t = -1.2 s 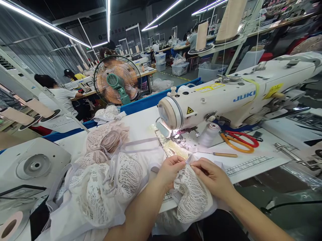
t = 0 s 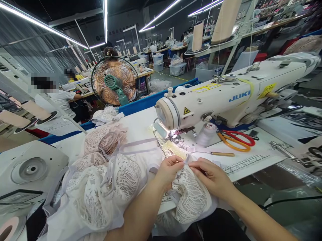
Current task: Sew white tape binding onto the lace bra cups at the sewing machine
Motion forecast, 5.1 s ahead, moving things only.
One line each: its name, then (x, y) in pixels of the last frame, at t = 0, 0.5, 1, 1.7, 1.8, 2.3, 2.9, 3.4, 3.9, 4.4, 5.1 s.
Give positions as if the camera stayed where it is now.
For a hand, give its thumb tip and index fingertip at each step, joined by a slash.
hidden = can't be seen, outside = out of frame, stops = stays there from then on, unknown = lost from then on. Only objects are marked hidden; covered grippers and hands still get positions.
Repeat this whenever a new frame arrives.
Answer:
right hand: (193, 168)/(188, 169) (193, 168)/(187, 169) (193, 168)/(188, 168) (190, 167)/(191, 170) (192, 168)/(194, 171) (191, 164)/(190, 164) (184, 155)/(185, 160) (303, 151)/(289, 151) (270, 169)/(257, 161) (230, 146)/(224, 146) (199, 169)/(191, 169)

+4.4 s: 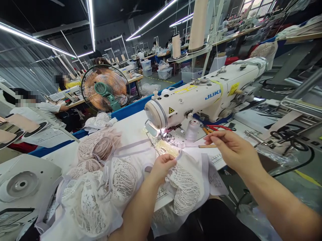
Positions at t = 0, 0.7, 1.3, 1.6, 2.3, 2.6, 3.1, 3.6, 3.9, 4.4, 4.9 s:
white lace bra: (187, 185) (186, 185) (185, 184) (183, 182) (184, 181) (184, 181) (184, 182) (184, 182) (184, 184) (185, 188) (185, 191)
left hand: (178, 161)/(175, 163) (179, 159)/(176, 161) (178, 159)/(175, 160) (174, 156)/(172, 158) (174, 155)/(172, 158) (174, 155)/(172, 158) (174, 156)/(172, 158) (174, 155)/(172, 158) (174, 158)/(173, 160) (179, 168)/(185, 168) (181, 171)/(185, 175)
right hand: (209, 138)/(206, 138) (188, 162)/(182, 163) (185, 161)/(180, 163) (175, 153)/(174, 157) (179, 156)/(176, 160) (179, 156)/(177, 160) (179, 157)/(178, 161) (181, 156)/(183, 163) (181, 157)/(181, 162) (187, 166)/(189, 171) (189, 170)/(189, 175)

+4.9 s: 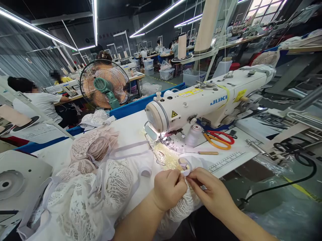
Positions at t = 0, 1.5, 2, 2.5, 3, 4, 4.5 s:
white lace bra: (183, 202) (179, 190) (179, 190) (180, 192) (180, 195) stops
left hand: (180, 179)/(184, 183) (168, 163)/(169, 171) (168, 164)/(170, 170) (171, 166)/(173, 170) (174, 168)/(176, 171) (174, 169)/(175, 173) (173, 169)/(174, 177)
right hand: (188, 179)/(188, 184) (176, 163)/(170, 155) (177, 163)/(174, 163) (177, 164)/(177, 170) (180, 168)/(176, 168) stops

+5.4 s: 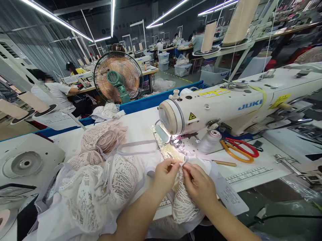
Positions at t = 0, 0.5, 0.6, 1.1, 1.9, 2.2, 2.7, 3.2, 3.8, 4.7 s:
white lace bra: (185, 199) (185, 203) (186, 205) (187, 207) (187, 206) (188, 206) (187, 206) (188, 206) (188, 204) (183, 193)
left hand: (179, 164)/(181, 164) (186, 171)/(185, 169) (188, 171)/(187, 170) (188, 173)/(188, 172) (188, 172)/(188, 171) (188, 173)/(187, 170) (187, 172)/(187, 170) (188, 173)/(186, 171) (186, 172)/(182, 168) (178, 165)/(175, 163)
right hand: (185, 170)/(181, 167) (188, 175)/(185, 174) (188, 176)/(188, 178) (190, 178)/(190, 181) (192, 180)/(189, 179) (192, 179)/(189, 178) (191, 178)/(188, 177) (189, 175)/(190, 178) (189, 173)/(185, 168) (183, 168)/(180, 166)

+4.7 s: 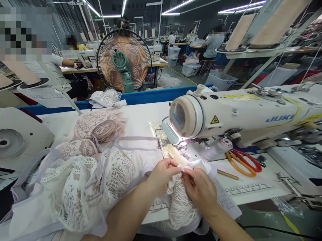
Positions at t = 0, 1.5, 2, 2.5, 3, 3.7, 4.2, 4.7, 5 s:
white lace bra: (183, 201) (201, 217) outside outside outside outside outside outside outside
left hand: (183, 169)/(177, 167) (187, 176)/(192, 178) (210, 227)/(212, 229) outside outside outside outside outside outside
right hand: (185, 174)/(183, 171) (207, 170)/(199, 173) (234, 236)/outside outside outside outside outside outside outside

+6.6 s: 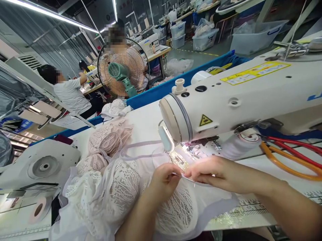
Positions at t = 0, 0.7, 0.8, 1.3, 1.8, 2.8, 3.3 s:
white lace bra: (183, 206) (187, 205) (187, 206) (187, 206) (188, 206) (190, 205) (184, 208)
right hand: (195, 179)/(191, 184) (195, 173)/(194, 180) (194, 173)/(192, 180) (194, 174)/(197, 182) (195, 175)/(196, 182) (196, 175)/(199, 182) (191, 171)/(190, 177)

